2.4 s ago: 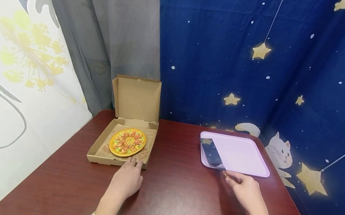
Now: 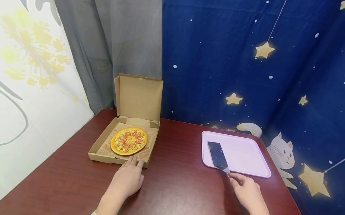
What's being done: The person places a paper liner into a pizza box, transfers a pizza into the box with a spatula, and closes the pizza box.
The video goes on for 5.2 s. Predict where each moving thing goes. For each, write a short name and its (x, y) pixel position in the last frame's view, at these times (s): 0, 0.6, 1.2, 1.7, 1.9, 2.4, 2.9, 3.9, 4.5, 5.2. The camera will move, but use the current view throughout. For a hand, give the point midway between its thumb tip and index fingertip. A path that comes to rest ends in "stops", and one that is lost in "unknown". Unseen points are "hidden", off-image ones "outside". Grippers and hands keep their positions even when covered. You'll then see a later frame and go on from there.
metal spatula with wooden handle: (223, 168) (225, 168) (226, 167) (226, 168) (228, 168) (231, 169) (235, 170) (237, 170) stops
right hand: (228, 177) (229, 177) (229, 177) (230, 176) (231, 177) (234, 179) (237, 180) (240, 179) (241, 179) (243, 180)

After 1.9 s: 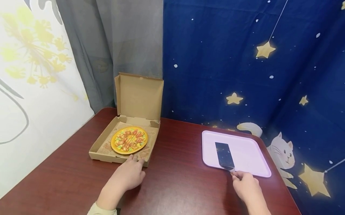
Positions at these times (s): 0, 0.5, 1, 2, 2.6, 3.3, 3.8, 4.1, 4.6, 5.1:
metal spatula with wooden handle: (229, 167) (231, 169) (235, 170) (237, 170) (238, 170) stops
right hand: (231, 176) (234, 178) (237, 179) (240, 179) (241, 179) (243, 179) (244, 179) (245, 179) (245, 177) (247, 176)

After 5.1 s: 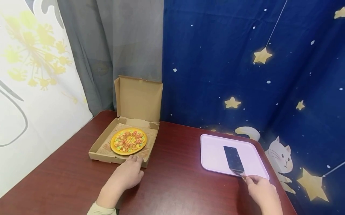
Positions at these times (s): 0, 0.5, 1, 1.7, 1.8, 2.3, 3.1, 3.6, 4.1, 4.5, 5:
left hand: (139, 164) (139, 164) (138, 165) (138, 164) (138, 164) (138, 165) (138, 164) (137, 164) (128, 164) (124, 163) (114, 160)
right hand: (245, 179) (247, 175) (236, 172) (213, 176) (209, 177) (192, 180) (177, 180) (173, 177) (165, 170) (154, 167) (143, 165)

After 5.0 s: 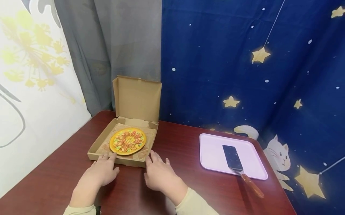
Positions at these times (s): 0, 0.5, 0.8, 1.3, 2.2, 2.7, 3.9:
cardboard pizza box: (129, 128) (129, 128) (129, 128) (133, 130) (146, 133) (151, 134) (159, 136)
left hand: (113, 161) (104, 160) (105, 161) (109, 166) (121, 173) (128, 175) (135, 179)
right hand: (143, 165) (135, 169) (135, 169) (141, 177) (156, 184) (162, 187) (167, 193)

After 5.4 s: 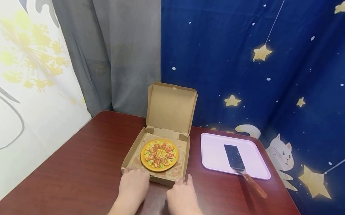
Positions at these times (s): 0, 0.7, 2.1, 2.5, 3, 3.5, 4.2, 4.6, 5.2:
cardboard pizza box: (163, 137) (163, 137) (170, 139) (170, 139) (170, 139) (170, 139) (172, 139) (171, 139) (170, 145)
left hand: (140, 181) (140, 179) (148, 185) (150, 164) (146, 123) (151, 121) (152, 121) (152, 116) (151, 124)
right hand: (171, 197) (172, 195) (179, 197) (183, 167) (194, 133) (193, 129) (189, 132) (189, 133) (188, 136)

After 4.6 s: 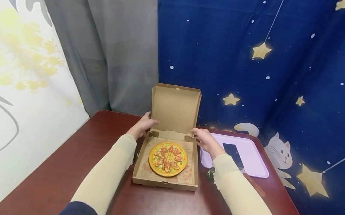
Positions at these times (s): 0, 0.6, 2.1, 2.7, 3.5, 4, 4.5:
cardboard pizza box: (170, 139) (169, 146) (169, 152) (168, 148) (167, 154) (167, 157) (167, 159)
left hand: (150, 116) (149, 124) (150, 131) (152, 123) (148, 132) (149, 134) (149, 137)
right hand: (187, 133) (187, 136) (194, 137) (193, 137) unknown

